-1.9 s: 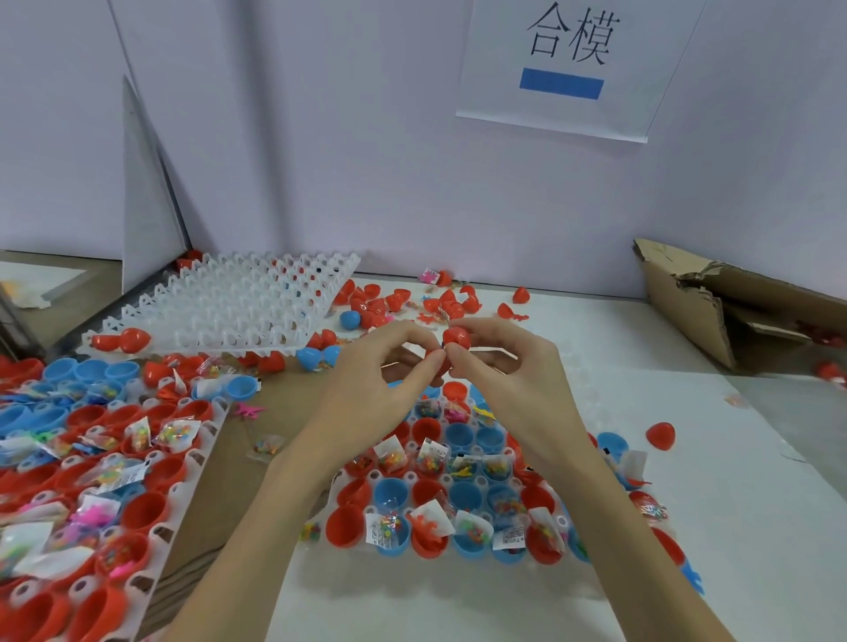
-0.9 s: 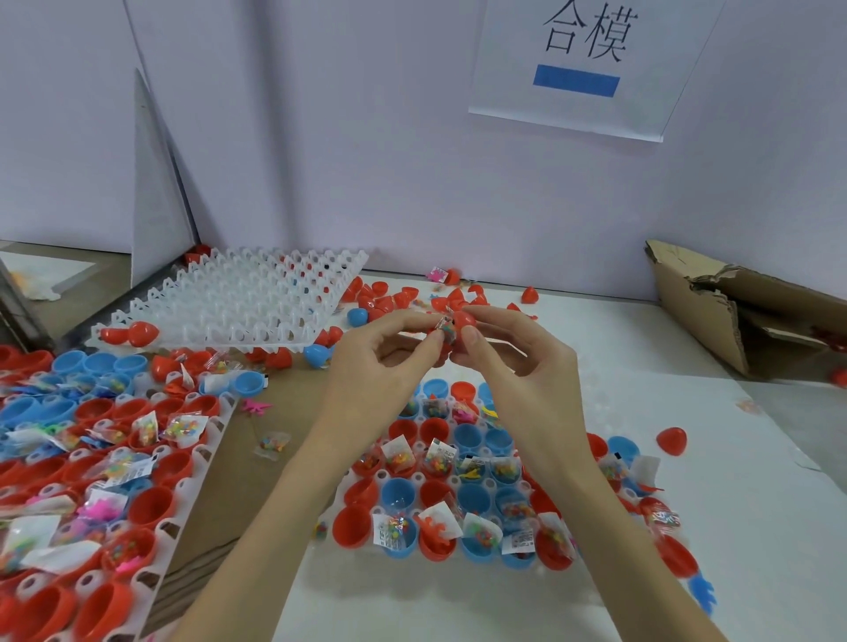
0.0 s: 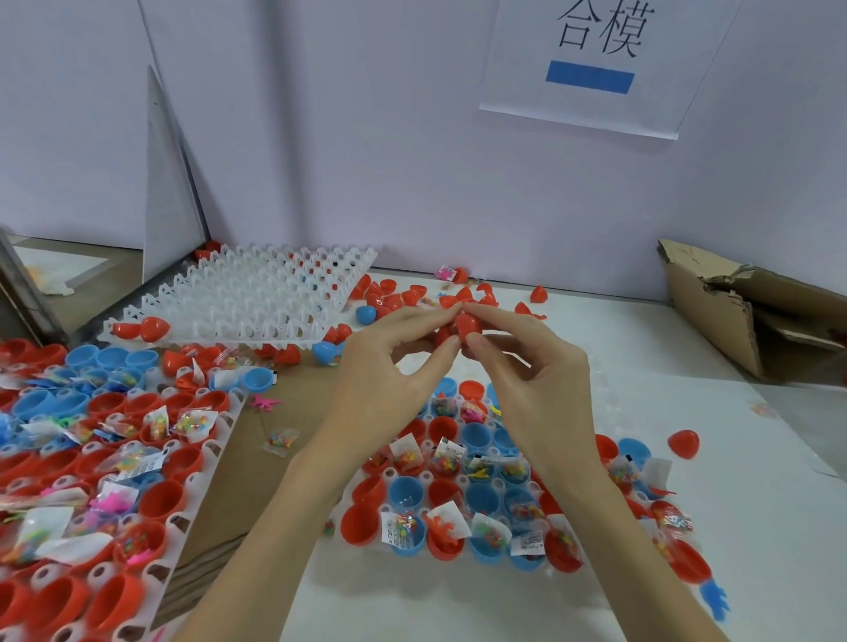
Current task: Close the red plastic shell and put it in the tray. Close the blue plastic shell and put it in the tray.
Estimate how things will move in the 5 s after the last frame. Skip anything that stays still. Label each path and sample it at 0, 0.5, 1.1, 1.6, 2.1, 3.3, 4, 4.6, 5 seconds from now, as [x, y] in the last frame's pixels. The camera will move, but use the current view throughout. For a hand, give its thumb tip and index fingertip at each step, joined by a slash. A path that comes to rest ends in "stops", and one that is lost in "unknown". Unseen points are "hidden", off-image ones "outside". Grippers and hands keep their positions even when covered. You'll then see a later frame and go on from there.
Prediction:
red plastic egg shell: [458, 328] [457, 321] [473, 339] [471, 334] [473, 328] [468, 339] [699, 212] hidden hidden
left hand: [450, 337]/[454, 301] [461, 342]/[447, 306] [459, 353]/[458, 322] [456, 350]/[456, 310] [459, 344]/[451, 305] [457, 329]/[458, 334] [368, 306]/[391, 319] [365, 315]/[387, 320] [364, 317]/[384, 325]
right hand: [469, 339]/[474, 303] [469, 337]/[478, 290] [457, 355]/[466, 313] [446, 350]/[461, 303] [450, 345]/[469, 299] [461, 354]/[469, 309] [728, 207]/[652, 207] [498, 303]/[488, 311] [414, 374]/[414, 371]

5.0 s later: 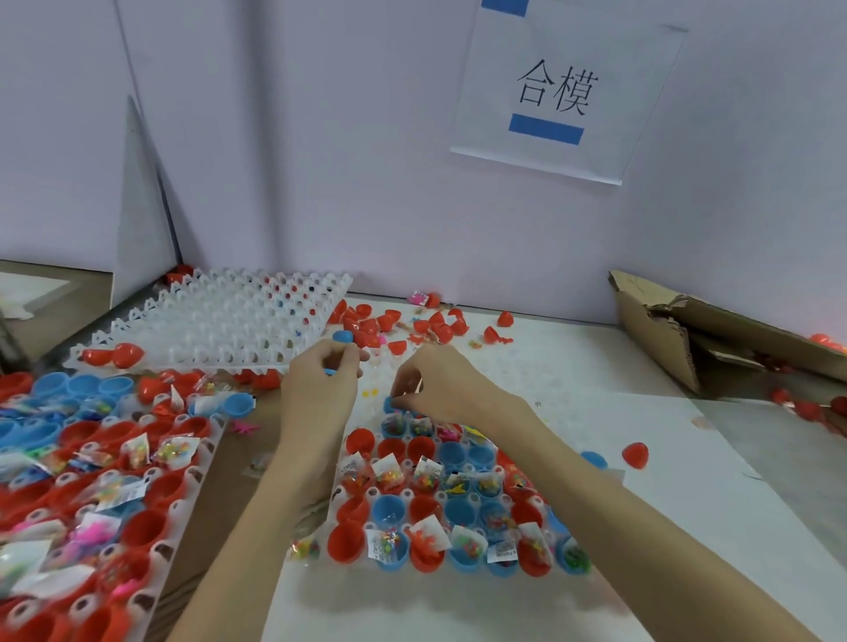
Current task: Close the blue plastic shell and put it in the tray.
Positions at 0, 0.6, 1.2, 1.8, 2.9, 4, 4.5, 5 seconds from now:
blue plastic egg shell: [393, 416] [444, 367] [456, 372] [459, 371] [456, 360] [461, 364] [460, 363] [466, 358]
left hand: [347, 343]/[366, 350] [440, 380]/[435, 358] [444, 379]/[451, 345] [459, 380]/[452, 352] [458, 374]/[445, 339] [466, 373]/[468, 336] [462, 370]/[469, 345] [455, 358]/[455, 328]
right hand: [393, 396]/[393, 393] [463, 349]/[447, 349] [468, 362]/[464, 347] [470, 356]/[467, 348] [465, 355]/[462, 340] [467, 363]/[431, 347] [471, 365]/[442, 347] [446, 373]/[467, 336]

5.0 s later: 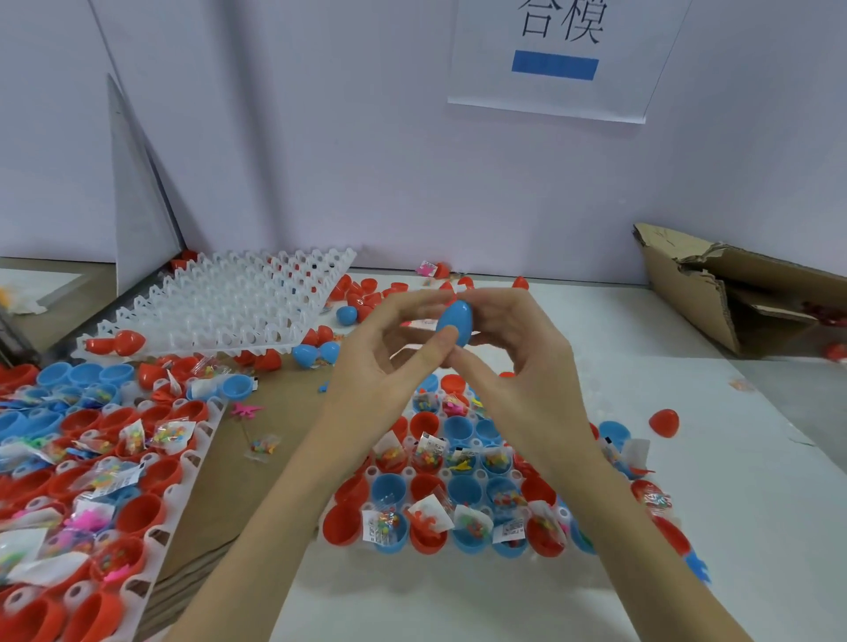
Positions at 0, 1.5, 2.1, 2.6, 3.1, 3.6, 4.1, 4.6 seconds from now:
blue plastic egg shell: [454, 323] [669, 214] hidden hidden hidden hidden hidden hidden
blue plastic egg shell: [425, 393] [426, 395] [419, 381] [456, 365] [446, 347] [445, 330] [442, 333] [444, 322]
left hand: [448, 326]/[449, 292] [422, 366]/[436, 373] [398, 344]/[420, 360] [412, 327]/[449, 342] [462, 353]/[461, 321] [441, 345]/[442, 314] [439, 337]/[426, 319] [439, 336]/[428, 307]
right hand: [440, 343]/[462, 300] [677, 195]/[646, 203] [510, 301]/[480, 315] [467, 340]/[451, 346] [467, 338]/[450, 334] [462, 332]/[458, 302] [452, 342]/[442, 306] [466, 332]/[456, 296]

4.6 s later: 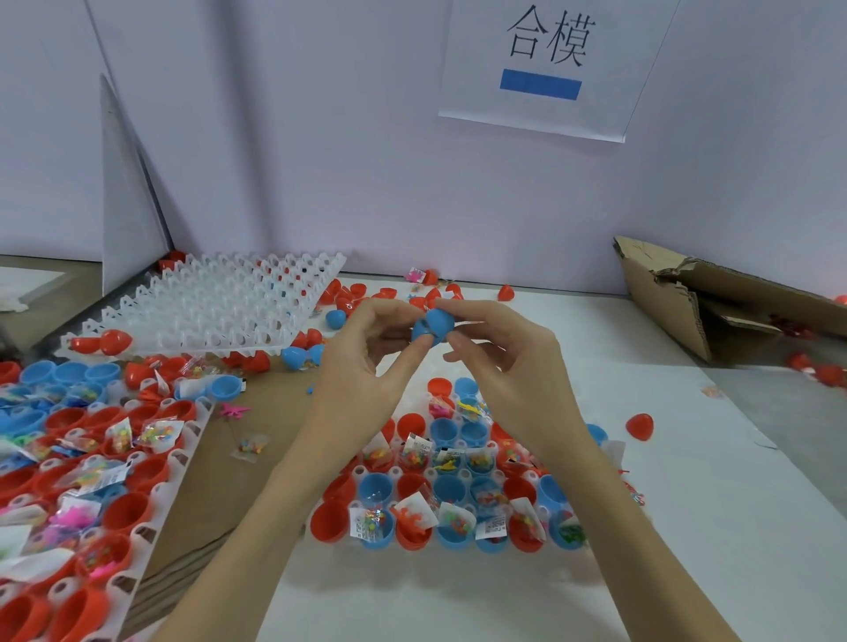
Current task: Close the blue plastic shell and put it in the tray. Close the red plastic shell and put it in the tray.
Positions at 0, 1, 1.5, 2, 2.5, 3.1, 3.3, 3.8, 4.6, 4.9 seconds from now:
blue plastic egg shell: [433, 326] [446, 331] [444, 333] [447, 331] [446, 336] [438, 335] [440, 337] [597, 241] hidden hidden
left hand: [427, 340]/[417, 312] [440, 343]/[434, 316] [434, 328]/[431, 318] [428, 325]/[440, 326] [431, 331]/[441, 329] [436, 338]/[424, 328] [436, 340]/[426, 328] [350, 296]/[387, 326] [358, 306]/[392, 341] [383, 323]/[403, 344]
right hand: [453, 336]/[444, 301] [432, 352]/[447, 303] [427, 353]/[442, 305] [430, 349]/[436, 304] [434, 353]/[442, 312] [428, 357]/[441, 308] [429, 357]/[435, 312] [589, 240]/[576, 234] [437, 371]/[431, 370] [452, 361]/[443, 360]

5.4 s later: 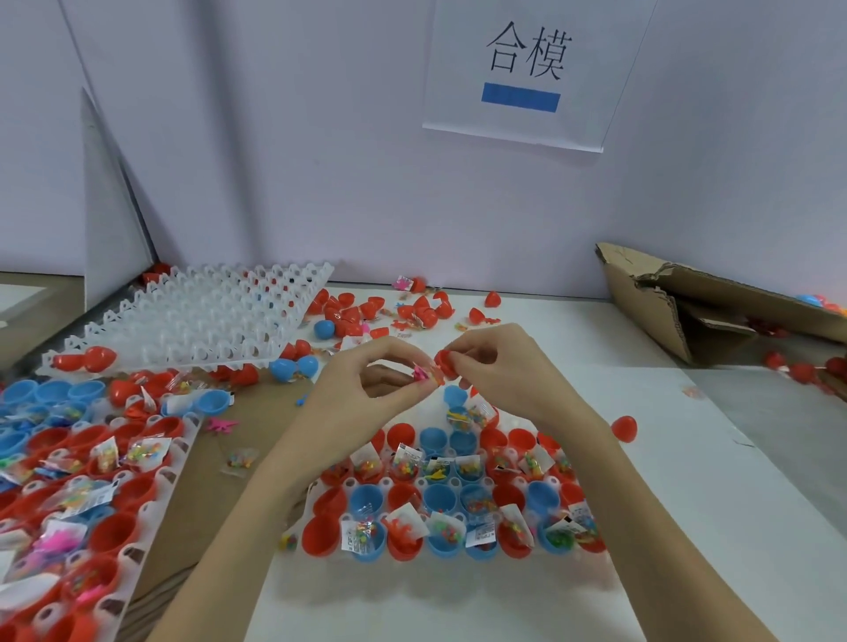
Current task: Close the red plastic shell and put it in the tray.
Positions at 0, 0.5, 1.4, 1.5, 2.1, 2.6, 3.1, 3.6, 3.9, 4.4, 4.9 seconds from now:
red plastic egg shell: [435, 369] [418, 353] [421, 346] [425, 346] [419, 346] [421, 337] [421, 335] [438, 351] [430, 352] [434, 347] [435, 347]
left hand: [434, 379]/[433, 364] [410, 354]/[413, 335] [419, 347]/[415, 321] [415, 345]/[415, 330] [408, 344]/[408, 339] [424, 350]/[416, 318] [418, 354]/[413, 316] [419, 371]/[421, 331] [417, 374]/[419, 334] [420, 362]/[413, 326] [424, 362]/[420, 329]
right hand: [449, 352]/[434, 357] [431, 349]/[429, 329] [427, 342]/[426, 324] [429, 342]/[429, 322] [413, 350]/[419, 332] [440, 328]/[437, 312] [402, 353]/[417, 308] [422, 360]/[419, 341] [399, 363]/[408, 342] [412, 353]/[412, 330] [419, 349]/[415, 327]

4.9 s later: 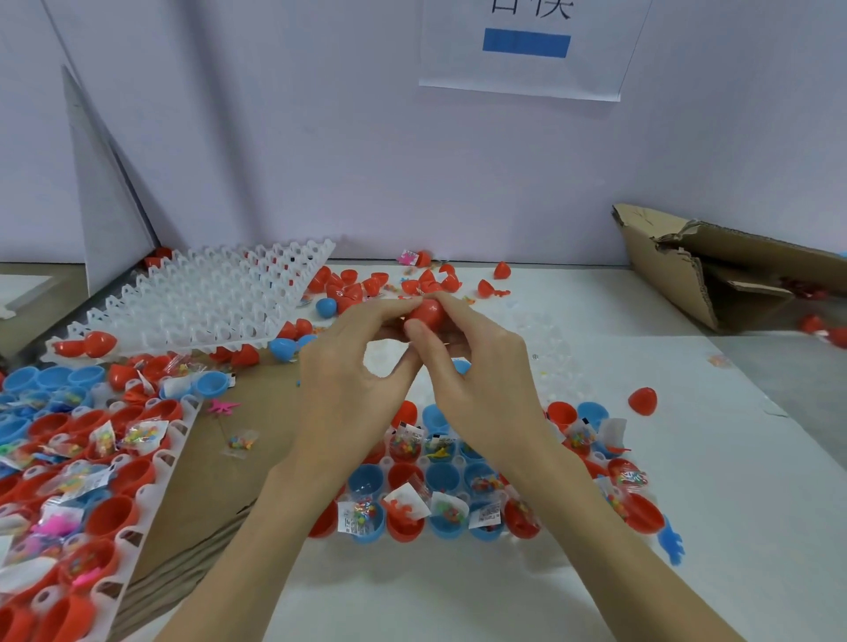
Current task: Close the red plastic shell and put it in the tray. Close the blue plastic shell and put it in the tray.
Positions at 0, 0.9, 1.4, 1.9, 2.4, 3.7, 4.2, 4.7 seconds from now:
red plastic egg shell: [425, 316] [422, 329] [611, 209] hidden hidden hidden hidden hidden
blue plastic egg shell: [461, 368] [461, 368] [461, 368] [461, 368] [434, 372] [365, 325] stops
left hand: [421, 336]/[416, 301] [409, 312]/[417, 340] [355, 294]/[395, 328] [360, 300]/[392, 333] [394, 329]/[407, 334] [407, 339]/[409, 330] [418, 341]/[402, 320] [414, 332]/[408, 327]
right hand: [415, 322]/[411, 299] [406, 349]/[412, 314] [608, 195]/[598, 196] [498, 282]/[487, 283] [459, 345]/[458, 348] [451, 341]/[451, 341] [432, 319]/[434, 319] [458, 295]/[447, 288]

